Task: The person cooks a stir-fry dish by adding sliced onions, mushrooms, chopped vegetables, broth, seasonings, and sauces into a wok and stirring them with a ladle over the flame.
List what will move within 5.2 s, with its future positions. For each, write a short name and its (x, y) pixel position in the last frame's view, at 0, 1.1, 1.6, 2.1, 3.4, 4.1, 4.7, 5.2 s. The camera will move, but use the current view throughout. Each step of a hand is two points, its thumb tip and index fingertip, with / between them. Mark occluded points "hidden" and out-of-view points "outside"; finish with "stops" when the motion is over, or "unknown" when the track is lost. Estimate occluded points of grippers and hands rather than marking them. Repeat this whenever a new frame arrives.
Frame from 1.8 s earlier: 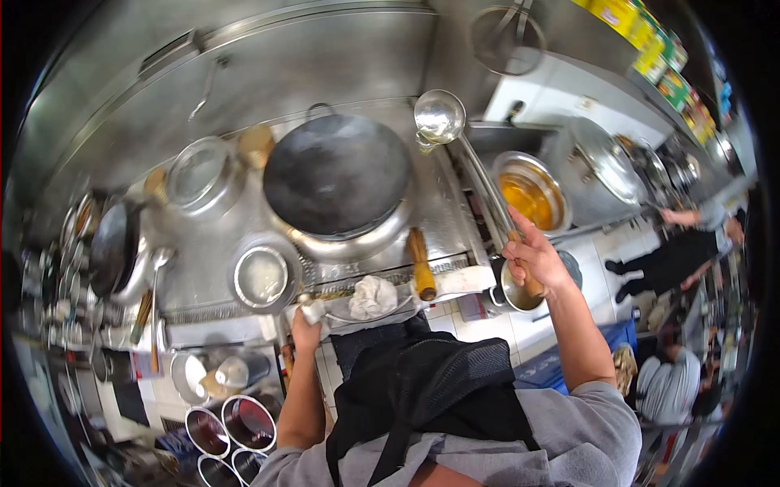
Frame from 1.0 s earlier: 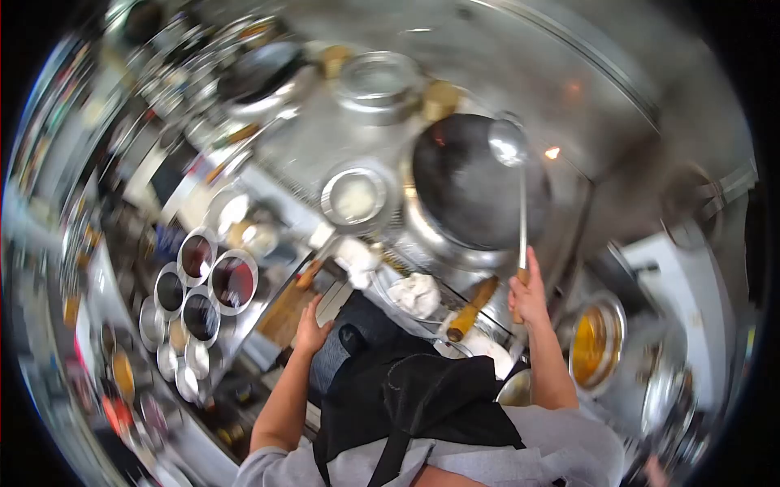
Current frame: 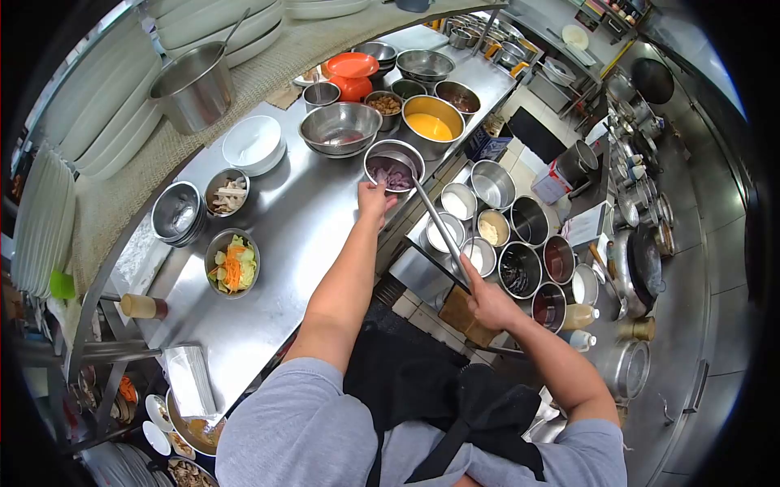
long steel ladle with wooden handle: (427, 205) (450, 182) (461, 194) (612, 411) (578, 481) (573, 477) (575, 478) (582, 482)
portion of sliced red onions: hidden (414, 152) (422, 152) (634, 364) (588, 462) (585, 473) (584, 469) (593, 468)
left hand: (384, 183)/(379, 183) (389, 187)/(380, 187) (391, 189)/(381, 189) (381, 248)/(379, 245) (453, 339)/(454, 337) (464, 347)/(469, 346) (471, 346)/(474, 347) (463, 343)/(467, 347)
right hand: (471, 300)/(467, 257) (484, 285)/(486, 248) (495, 284)/(485, 250) outside/(559, 468) outside outside outside outside

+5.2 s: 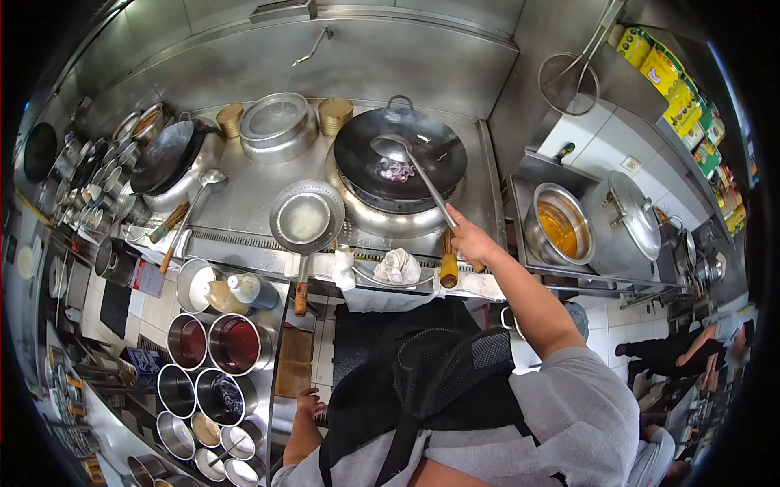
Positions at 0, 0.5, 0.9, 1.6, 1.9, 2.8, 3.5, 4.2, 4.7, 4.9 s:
long steel ladle with wooden handle: (422, 174) (429, 181) (436, 181) (434, 184) (429, 176) (439, 189) (462, 172) (439, 170) (411, 178) (427, 190)
portion of sliced red onions: (396, 170) (399, 174) (403, 173) (403, 173) (402, 171) (409, 180) (405, 162) stops
left hand: (316, 397)/(317, 387) (303, 374)/(304, 364) (317, 402)/(318, 394) (320, 392)/(323, 381) (320, 397)/(323, 386) (322, 388)/(327, 380) (322, 405)/(324, 399) (318, 403)/(322, 396) (315, 418)/(317, 413) (313, 407)/(316, 400)
right hand: (457, 243)/(450, 206) (469, 257)/(461, 217) (475, 253)/(468, 215) (472, 243)/(462, 209) (475, 247)/(464, 210) (474, 259)/(470, 224) (462, 227)/(469, 196) (451, 222)/(453, 190) (464, 229)/(444, 194) (490, 245)/(468, 210)

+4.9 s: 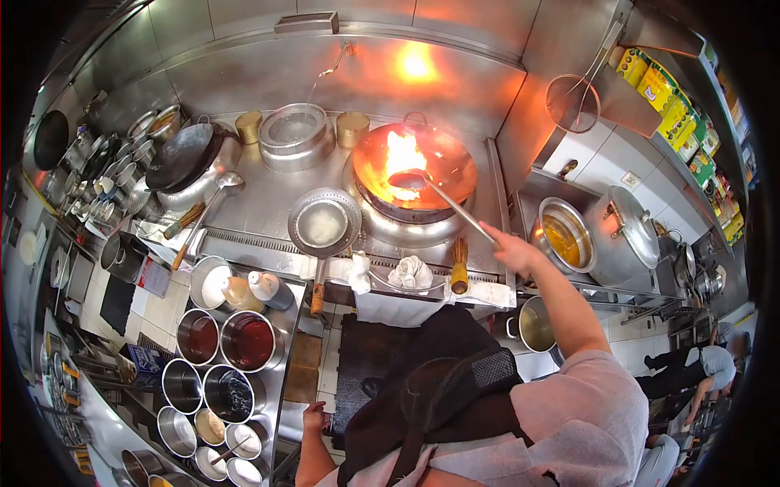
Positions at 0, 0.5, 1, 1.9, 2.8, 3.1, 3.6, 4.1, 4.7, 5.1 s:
long steel ladle with wooden handle: (445, 198) (463, 170) (449, 182) (443, 200) (446, 234) (447, 247) (453, 223) (488, 194) (469, 185) (455, 170)
small steel mushroom bowl: hidden hidden hidden outside outside outside outside (416, 168) (410, 163) (367, 203)
portion of sliced red onions: (423, 173) (423, 173) (427, 174) hidden hidden hidden hidden (440, 165) hidden hidden
left hand: (321, 410)/(324, 403) (330, 377)/(334, 365) (340, 412)/(344, 408) (395, 478)/(389, 471) outside outside outside (402, 194)/(398, 196) (398, 185)/(395, 184) (363, 225)/(361, 227)
right hand: (501, 250)/(481, 217) (482, 219)/(479, 191) (494, 238)/(482, 209) (477, 239)/(461, 216) (432, 325)/(416, 303) (451, 316)/(436, 293) (490, 286)/(483, 266) (529, 263)/(524, 241) (514, 251)/(512, 227) (497, 240)/(489, 221)

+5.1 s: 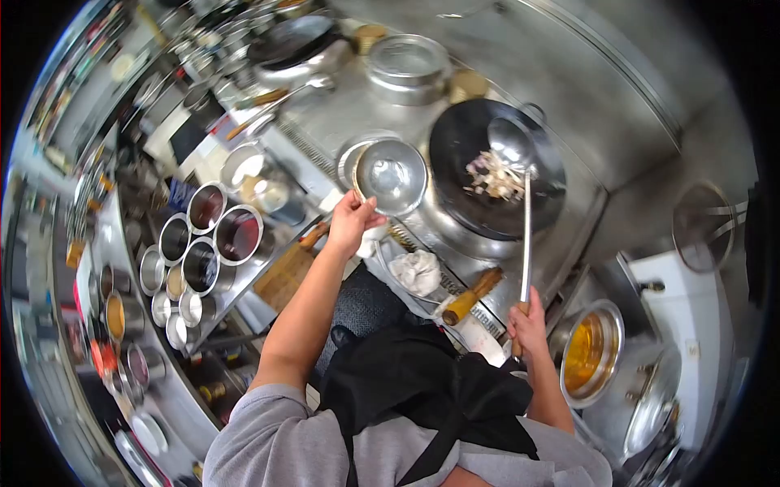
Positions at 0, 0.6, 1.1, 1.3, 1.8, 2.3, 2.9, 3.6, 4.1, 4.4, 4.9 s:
long steel ladle with wooden handle: (526, 201) (233, 242) (229, 261) (216, 254) (271, 207) (543, 185) (546, 232) (492, 413) (491, 431) (491, 421) (494, 435)
small steel mushroom bowl: (390, 178) (183, 382) (176, 432) (176, 432) hidden hidden hidden hidden hidden hidden hidden
steel vegetable bowl: (202, 473) (202, 473) (202, 473) (202, 473) (184, 447) (286, 205) (502, 100) (444, 165) (468, 293) (426, 310) (422, 326)
left hand: (374, 198)/(373, 199) (194, 400)/(193, 402) (201, 458)/(210, 451) (215, 478)/(225, 471) (194, 458)/(197, 461) (281, 239)/(276, 219) (470, 118)/(484, 79) (421, 180)/(415, 162) (435, 296)/(449, 262) (393, 317)/(407, 283) (394, 334)/(407, 296)
right hand: (511, 310)/(523, 282) (308, 308)/(296, 267) (284, 313)/(274, 273) (265, 309)/(268, 272) (357, 309)/(347, 263) (536, 290)/(549, 253) (526, 354)/(545, 322) (399, 459)/(435, 457) (450, 438)/(471, 440) (463, 426)/(479, 424) (469, 453)/(477, 443)

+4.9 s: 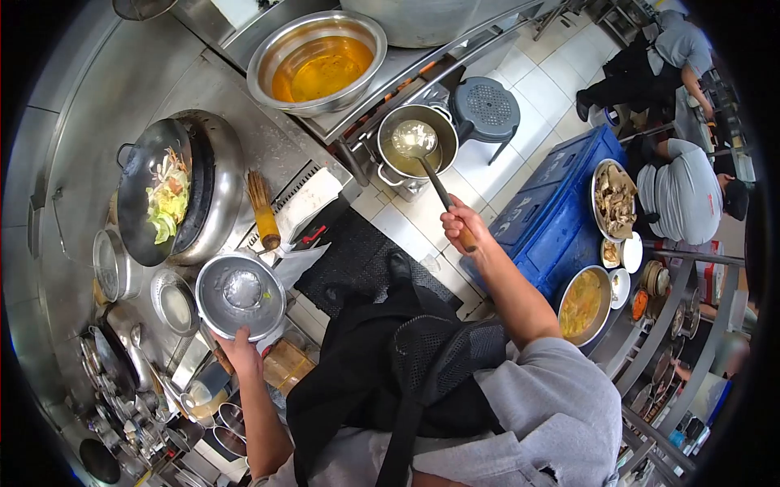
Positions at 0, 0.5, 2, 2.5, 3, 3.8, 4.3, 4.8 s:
long steel ladle with wooden handle: (430, 173) (416, 196) (249, 150) (426, 179) (419, 158) (432, 171) (302, 229) (135, 250)
steel vegetable bowl: (240, 297) (234, 256) (150, 305) (200, 261) (239, 274) (250, 243) (189, 277) (157, 353)
left hand: (245, 328)/(216, 311) (238, 289)/(216, 272) (163, 328)/(150, 318) (199, 290)/(182, 266) (235, 307)/(213, 284) (245, 281)/(221, 254) (198, 306)/(180, 290) (175, 375)/(158, 364)
right hand: (450, 209)/(445, 193) (480, 275)/(473, 238) (342, 274)/(319, 233) (434, 260)/(444, 226) (423, 197)/(429, 175) (471, 228)/(466, 208) (366, 310)/(362, 266) (158, 268)/(163, 242)

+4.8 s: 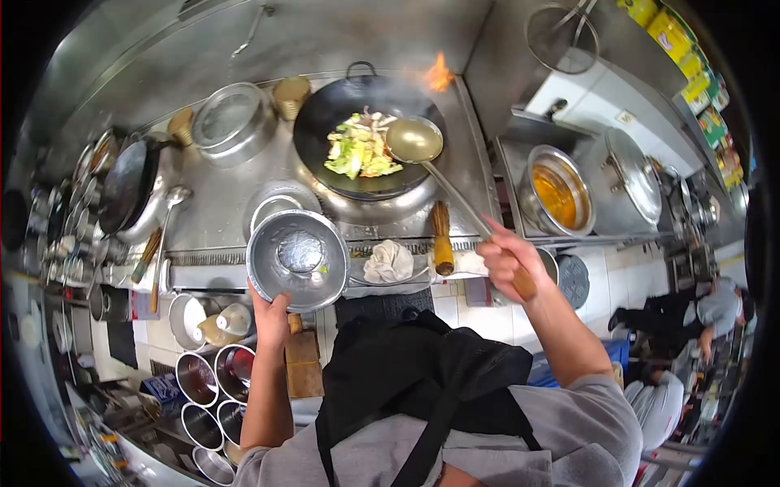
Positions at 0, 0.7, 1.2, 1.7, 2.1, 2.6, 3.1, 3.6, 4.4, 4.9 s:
long steel ladle with wooden handle: (447, 185) (444, 141) (326, 179) (200, 342) (168, 411) (162, 392) (165, 398) (171, 404) (227, 431) (236, 441)
steel vegetable bowl: (297, 261) (296, 377) outside outside outside outside hidden hidden hidden hidden
small metal seasoning spoon: hidden hidden hidden (265, 486) (263, 476) outside (268, 482) (271, 480) outside outside
left hand: (285, 297)/(264, 265) (317, 403)/(284, 406) outside outside (258, 478)/(260, 479) outside (276, 486)/(276, 485) outside/(281, 486) outside outside
right hand: (497, 236)/(482, 215) (503, 215)/(495, 184) (391, 213)/(363, 207) (288, 355)/(260, 339) (251, 421)/(228, 401) (233, 400)/(213, 383) (227, 404)/(210, 387) (230, 407)/(213, 388) (266, 413)/(240, 402) (270, 427)/(249, 411)

